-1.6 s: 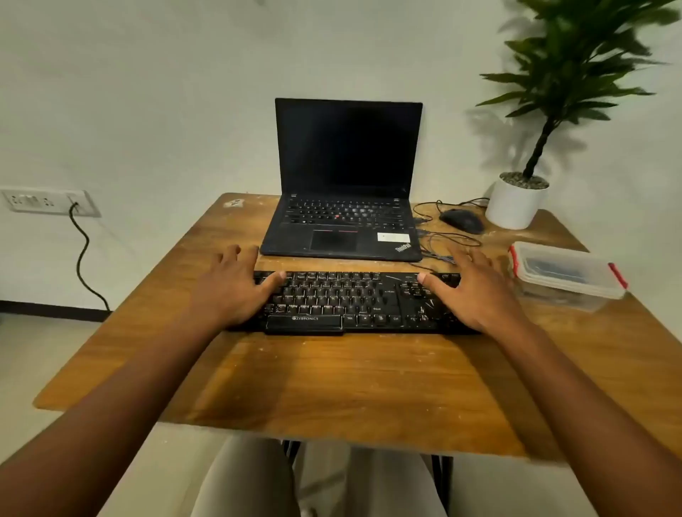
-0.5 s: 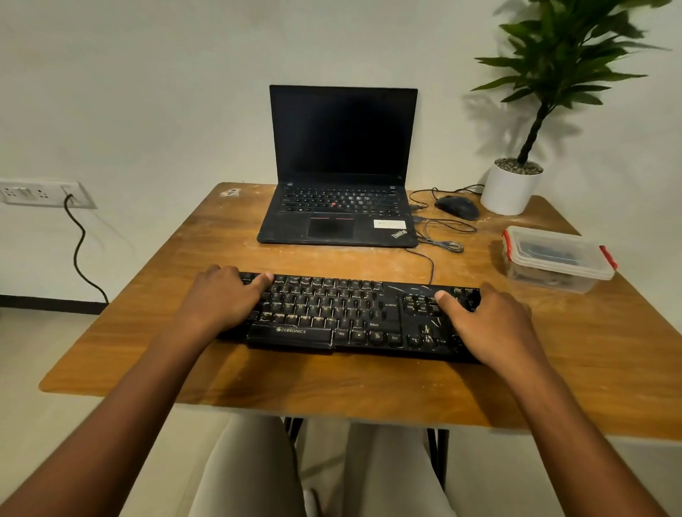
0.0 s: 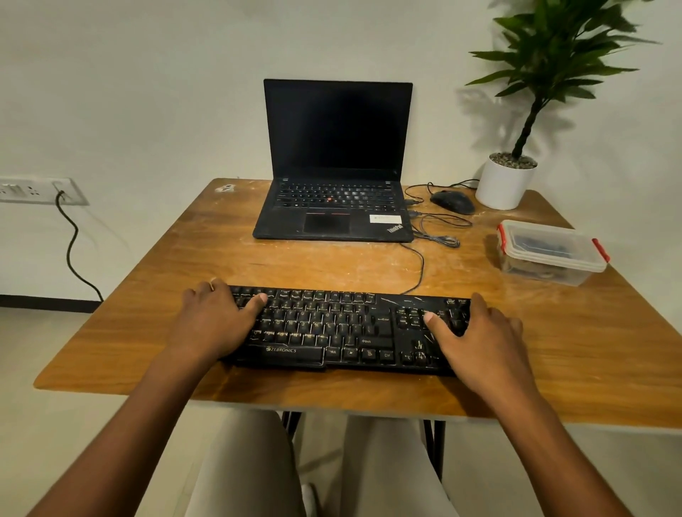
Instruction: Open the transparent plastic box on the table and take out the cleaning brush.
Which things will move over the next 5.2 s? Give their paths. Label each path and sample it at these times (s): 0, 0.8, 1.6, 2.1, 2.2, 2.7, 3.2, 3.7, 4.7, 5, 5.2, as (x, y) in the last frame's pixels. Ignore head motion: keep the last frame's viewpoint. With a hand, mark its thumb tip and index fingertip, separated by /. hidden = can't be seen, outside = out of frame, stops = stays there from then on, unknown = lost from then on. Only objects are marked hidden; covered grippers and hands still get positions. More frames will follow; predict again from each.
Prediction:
transparent plastic box lid: (552, 245) (552, 245) (552, 245) (552, 243) (552, 243) (552, 244) (549, 245) (551, 243) (567, 234) (597, 245) (616, 269)
left hand: (260, 291)/(214, 278) (406, 267)/(380, 217) (537, 261)/(521, 220) (515, 219)/(490, 226) (511, 220)/(491, 229) (497, 228)/(496, 242) (483, 238)/(479, 243) (490, 233)/(490, 238) (503, 222)/(504, 224) (528, 231)/(522, 233) (540, 251)/(532, 252)
right hand: (431, 310)/(476, 295) (425, 271)/(454, 224) (547, 259)/(572, 229) (596, 236)/(596, 240) (597, 236)/(591, 252) (604, 236)/(596, 260) (595, 256)/(595, 273) (592, 241)/(599, 257) (611, 228)/(621, 244) (646, 239)/(659, 254) (664, 263)/(676, 278)

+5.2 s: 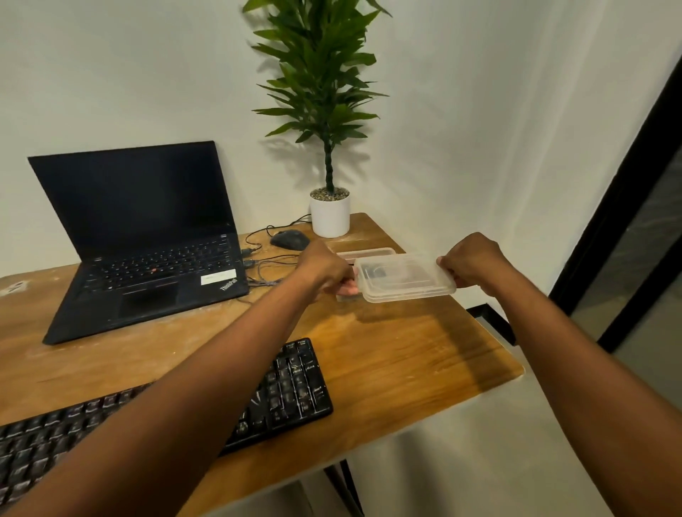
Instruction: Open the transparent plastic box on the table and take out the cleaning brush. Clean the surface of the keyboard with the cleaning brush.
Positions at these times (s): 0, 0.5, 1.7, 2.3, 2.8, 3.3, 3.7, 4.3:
transparent plastic box lid: (404, 276) (425, 315) (421, 323) stops
black cleaning brush: (368, 273) (368, 273) (368, 273) (362, 273) (361, 267) (327, 250) (272, 255) (236, 266)
left hand: (349, 276)/(345, 278) (374, 318)/(370, 308) (342, 269)/(329, 259) (344, 265)/(333, 232) (334, 260)/(321, 230) (291, 241)/(277, 211) (226, 230)/(210, 209) (201, 234)/(206, 254)
right hand: (436, 260)/(448, 270) (458, 298)/(470, 305) (373, 257)/(377, 244) (363, 279)/(354, 263) (357, 277)/(354, 251) (317, 256)/(326, 229) (256, 259)/(270, 233) (211, 270)/(238, 249)

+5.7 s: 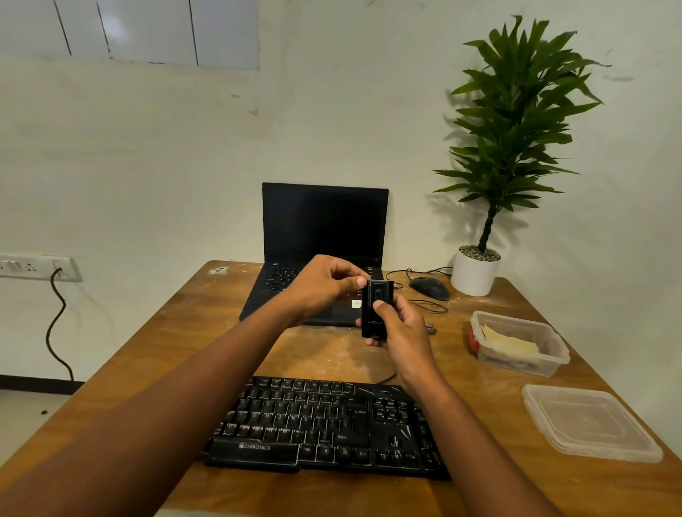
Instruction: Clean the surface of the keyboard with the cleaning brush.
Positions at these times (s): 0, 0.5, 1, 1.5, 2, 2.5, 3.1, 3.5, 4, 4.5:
black cleaning brush: (377, 308) (376, 307) (375, 306) (368, 308) (371, 300) (353, 308) (288, 330) (240, 347) (206, 343) (218, 348)
left hand: (362, 278)/(367, 279) (363, 284)/(364, 285) (359, 290)/(362, 293) (351, 301)/(353, 303) (349, 314)/(350, 310) (322, 327)/(322, 316) (213, 370)/(217, 342) (182, 463)/(198, 359) (179, 463)/(191, 351) (178, 466)/(187, 349)
right hand: (379, 301)/(373, 296) (377, 294)/(370, 295) (377, 292)/(370, 293) (363, 298)/(367, 296) (358, 298)/(378, 296) (339, 307)/(359, 298) (277, 335)/(300, 305) (235, 356)/(248, 325) (203, 360)/(210, 326) (221, 371)/(205, 331)

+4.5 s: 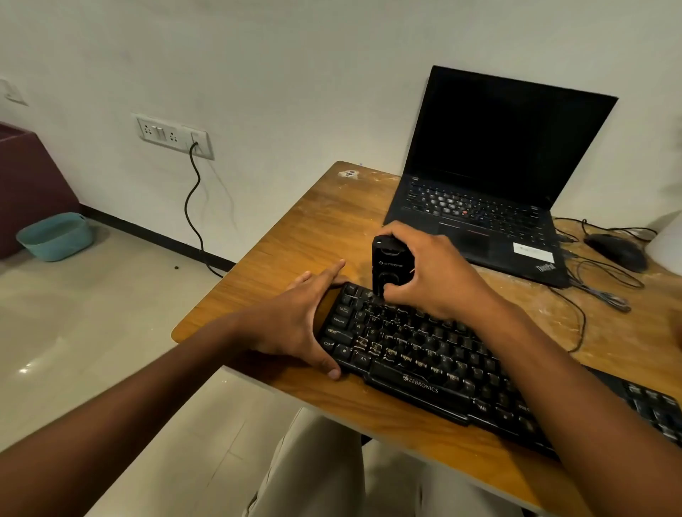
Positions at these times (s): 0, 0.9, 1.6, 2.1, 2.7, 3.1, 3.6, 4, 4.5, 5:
black cleaning brush: (392, 267) (366, 265) (395, 270) (396, 273) (405, 274) (385, 268) (385, 268) (381, 255) (380, 247) (388, 254)
right hand: (382, 291)/(373, 242) (358, 287)/(348, 243) (388, 295)/(374, 249) (389, 298)/(378, 254) (398, 298)/(387, 251) (374, 289)/(370, 241) (373, 289)/(373, 242) (367, 277)/(371, 231) (366, 270)/(368, 221) (376, 277)/(373, 229)

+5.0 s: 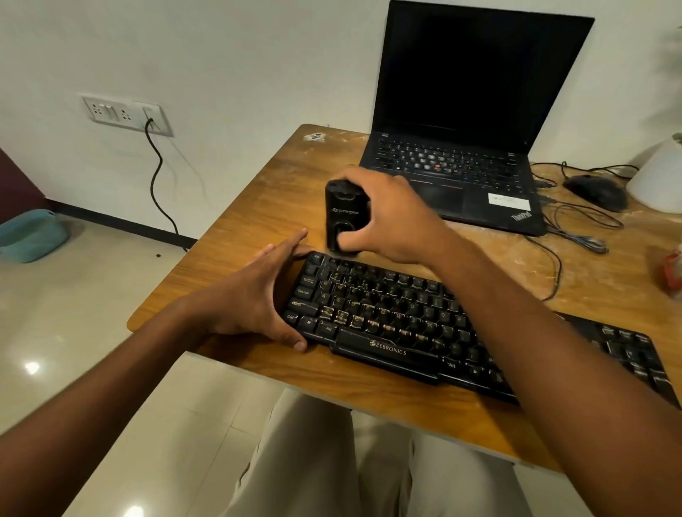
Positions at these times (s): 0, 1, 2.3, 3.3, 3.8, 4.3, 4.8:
black cleaning brush: (346, 216) (354, 216) (325, 238) (338, 234) (351, 229) (357, 236) (377, 241)
right hand: (336, 243)/(329, 191) (343, 242)/(339, 190) (314, 256)/(312, 207) (329, 258)/(321, 205) (339, 254)/(333, 196) (348, 259)/(337, 207) (368, 265)/(357, 217)

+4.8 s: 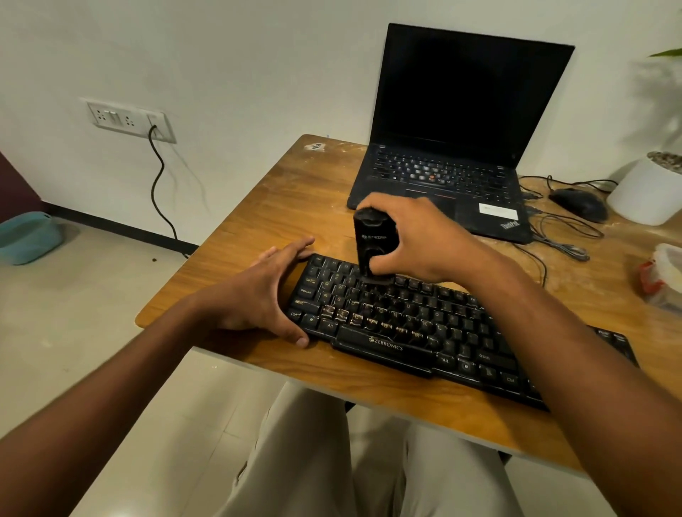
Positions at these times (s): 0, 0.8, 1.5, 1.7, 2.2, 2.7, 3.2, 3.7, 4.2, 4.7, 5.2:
black cleaning brush: (376, 244) (320, 249) (370, 258) (354, 243) (370, 239) (384, 246) (371, 246) (376, 250) (341, 266) (329, 264) (348, 264)
right hand: (368, 266)/(358, 221) (311, 268)/(307, 221) (364, 283)/(353, 244) (345, 262)/(338, 218) (360, 255)/(356, 215) (375, 264)/(366, 222) (363, 269)/(351, 225) (370, 273)/(357, 232) (333, 291)/(321, 246) (320, 286)/(311, 243) (337, 285)/(331, 246)

